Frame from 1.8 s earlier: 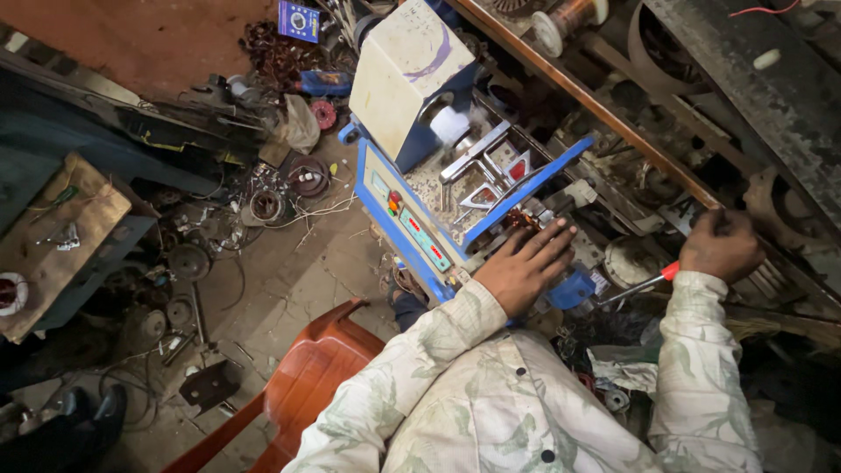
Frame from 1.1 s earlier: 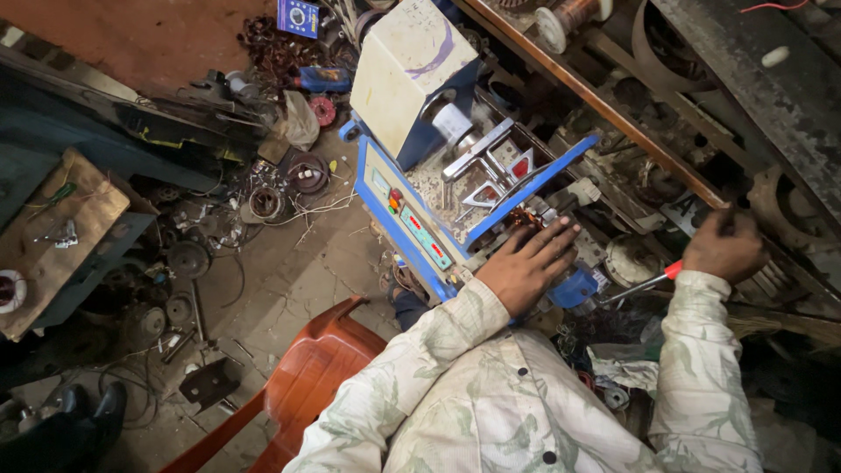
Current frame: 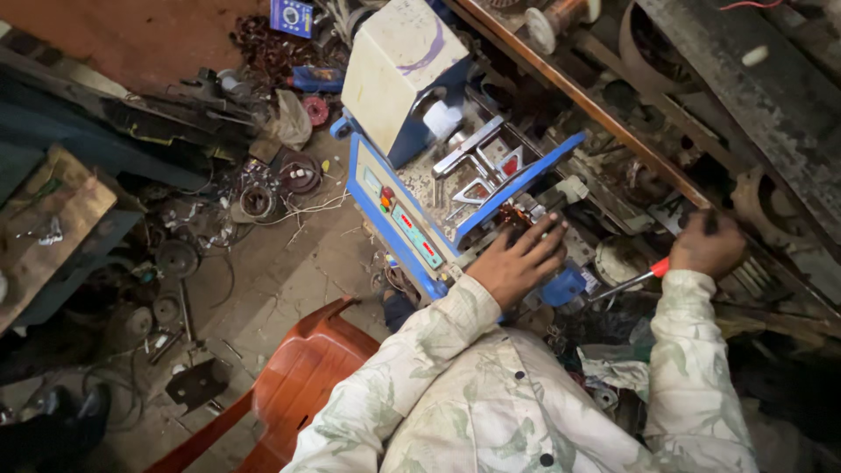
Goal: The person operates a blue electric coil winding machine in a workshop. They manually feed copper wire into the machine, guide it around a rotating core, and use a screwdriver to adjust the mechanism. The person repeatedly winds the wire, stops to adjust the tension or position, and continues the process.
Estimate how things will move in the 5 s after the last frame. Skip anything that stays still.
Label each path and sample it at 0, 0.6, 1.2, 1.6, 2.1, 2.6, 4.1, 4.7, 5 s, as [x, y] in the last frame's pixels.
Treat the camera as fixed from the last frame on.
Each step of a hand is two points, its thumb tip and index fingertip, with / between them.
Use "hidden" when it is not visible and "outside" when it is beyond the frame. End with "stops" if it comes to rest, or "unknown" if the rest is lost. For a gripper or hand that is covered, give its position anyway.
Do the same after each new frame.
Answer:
left hand: [532, 270]/[559, 247] [527, 270]/[560, 244] [537, 271]/[564, 242] [540, 271]/[565, 248] [538, 272]/[563, 248] [542, 273]/[565, 248] [542, 273]/[566, 248] [529, 277]/[539, 253] [391, 218]/[400, 212]

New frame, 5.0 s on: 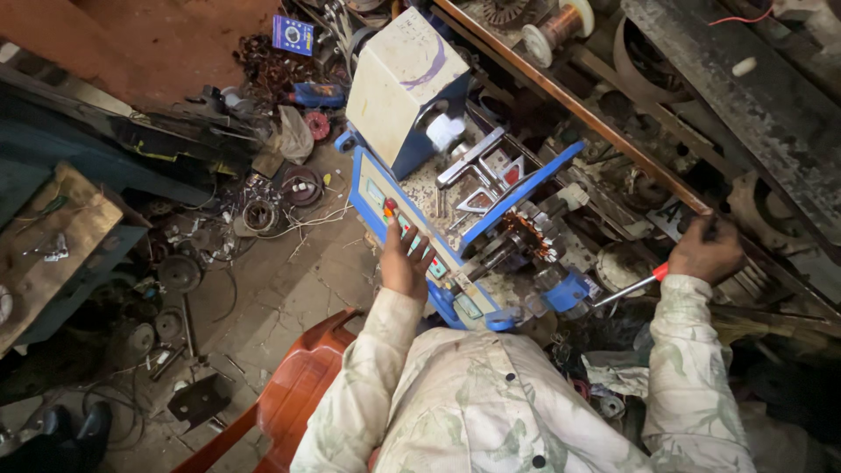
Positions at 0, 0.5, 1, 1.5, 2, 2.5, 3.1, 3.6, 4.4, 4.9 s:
metal lever with red handle: [654, 276] [654, 277] [656, 278] [651, 278] [660, 273] [636, 319] [636, 335] [636, 335] [636, 335] [664, 301]
left hand: [390, 224]/[400, 219] [396, 220]/[424, 231] [419, 207]/[399, 184] [451, 254]/[471, 222] [484, 250]/[493, 213] [484, 248]/[495, 217] [474, 247]/[499, 211] stops
right hand: [707, 214]/[705, 219] [707, 216]/[708, 219] [706, 218]/[706, 221] [703, 219]/[705, 222] [705, 214]/[699, 213] [650, 279]/[648, 283] [538, 236]/[545, 211] [528, 225]/[529, 196] [585, 307]/[596, 286] [597, 281]/[609, 260]

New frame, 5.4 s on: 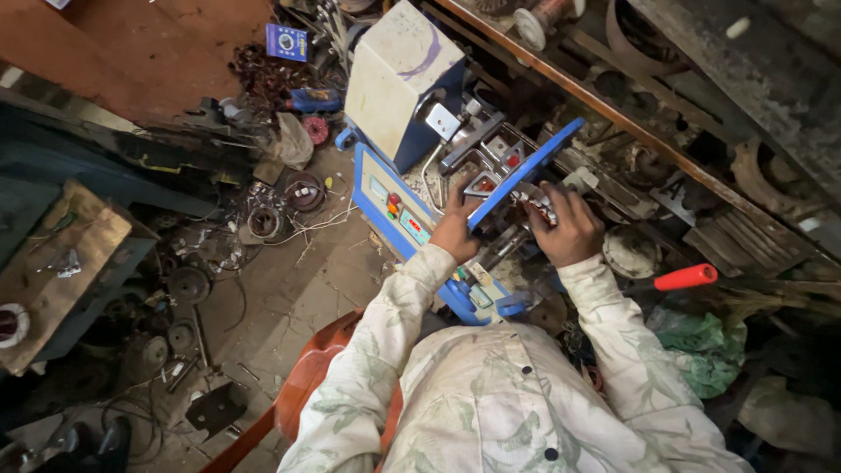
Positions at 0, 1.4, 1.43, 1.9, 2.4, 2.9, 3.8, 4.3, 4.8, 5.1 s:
metal lever with red handle: [658, 282] [658, 282] [658, 282] [658, 282] [658, 282] [658, 282] [664, 261] [639, 310] stops
right hand: [529, 202]/[545, 182] [573, 209]/[554, 207] [571, 208]/[553, 208] [563, 203]/[547, 205] [564, 211]/[554, 207] [566, 212]/[552, 205] [690, 228]/[697, 229] [676, 282]/[665, 292] [538, 210]/[541, 187] [545, 211]/[547, 193]

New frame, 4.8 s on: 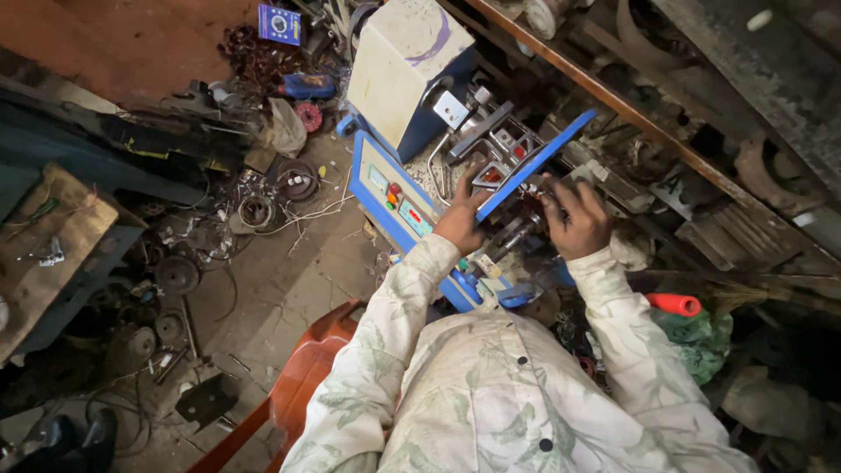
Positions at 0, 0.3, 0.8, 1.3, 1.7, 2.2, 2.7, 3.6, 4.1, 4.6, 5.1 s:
metal lever with red handle: [650, 301] [650, 301] [650, 301] [650, 301] [679, 260] [673, 251] stops
copper-wound stator core: [540, 200] [542, 199] [540, 199] [550, 209] [550, 209] [550, 209] [549, 206] [547, 208] [548, 206] [555, 212] [555, 212]
left hand: [476, 230]/[500, 188] [478, 229]/[503, 188] [479, 230]/[505, 189] [478, 228]/[503, 188] [481, 230]/[504, 190] [481, 228]/[503, 189] [483, 228]/[504, 189] [487, 232]/[502, 192] [488, 228]/[500, 189] [485, 230]/[500, 190] [436, 187]/[426, 175]
right hand: [546, 197]/[550, 173] [553, 198]/[556, 179] [553, 195]/[554, 177] [601, 261]/[622, 235] [650, 252]/[652, 234] [591, 215]/[586, 207] [570, 201]/[555, 192] [573, 201]/[555, 193] [566, 203]/[558, 190] [693, 195]/[700, 204] [699, 192]/[704, 202]

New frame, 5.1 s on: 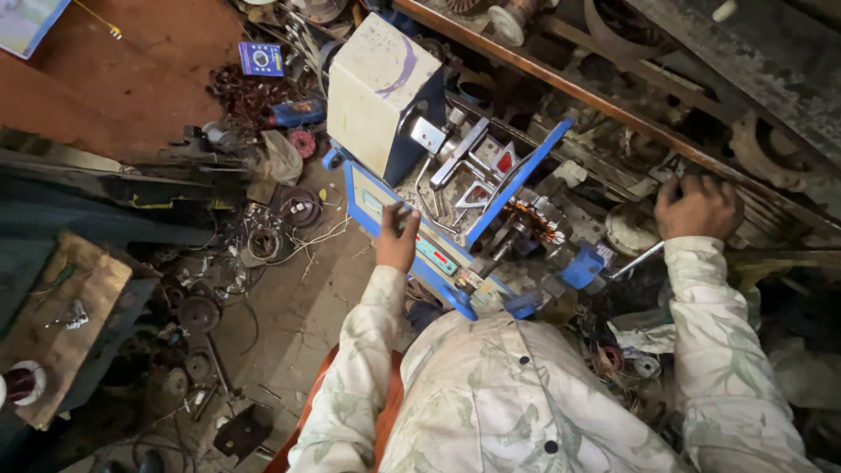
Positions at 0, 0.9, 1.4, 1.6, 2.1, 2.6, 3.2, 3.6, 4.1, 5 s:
metal lever with red handle: [660, 246] [658, 247] [661, 249] [666, 248] [665, 248] [662, 252] [652, 269] [668, 251] stops
left hand: [418, 212]/[409, 201] [422, 148]/[416, 148] [393, 193]/[393, 189] [405, 230]/[395, 216] [432, 259]/[406, 229] [410, 236]/[386, 214] [450, 304]/[443, 275] [503, 305]/[469, 245] [493, 281]/[466, 239] [501, 285]/[477, 242]
right hand: [679, 185]/[687, 194] [679, 188]/[686, 196] [684, 190]/[687, 198] [686, 192]/[690, 189] [681, 197]/[692, 197] [680, 198]/[686, 197] [662, 206]/[674, 218] [684, 183]/[694, 199] [688, 186]/[695, 200] [696, 190]/[702, 201]

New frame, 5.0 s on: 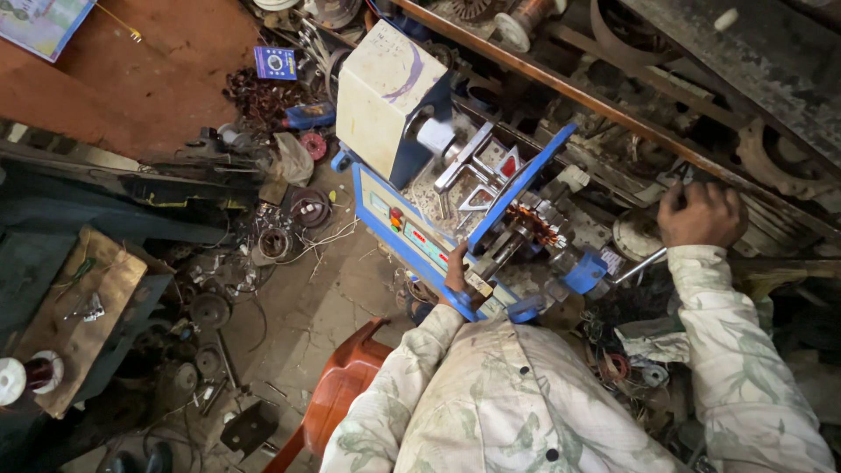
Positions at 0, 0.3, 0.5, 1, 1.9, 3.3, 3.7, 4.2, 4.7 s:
metal lever with red handle: [662, 252] [663, 251] [663, 251] [669, 249] [676, 241] [666, 246] [661, 255] [656, 249] [656, 250]
left hand: [493, 286]/[471, 243] [494, 282]/[466, 239] [492, 280]/[466, 240] [491, 278]/[470, 240] [494, 280]/[469, 239] [481, 289]/[464, 240] [437, 303]/[445, 269] [527, 265]/[552, 230] [524, 232]/[518, 224]
right hand: [684, 194]/[690, 204] [685, 193]/[691, 202] [686, 193]/[691, 202] [676, 182]/[693, 200] [681, 182]/[680, 191] [653, 209]/[676, 200] [669, 190]/[687, 201] [665, 186]/[677, 200] [674, 186]/[681, 198]

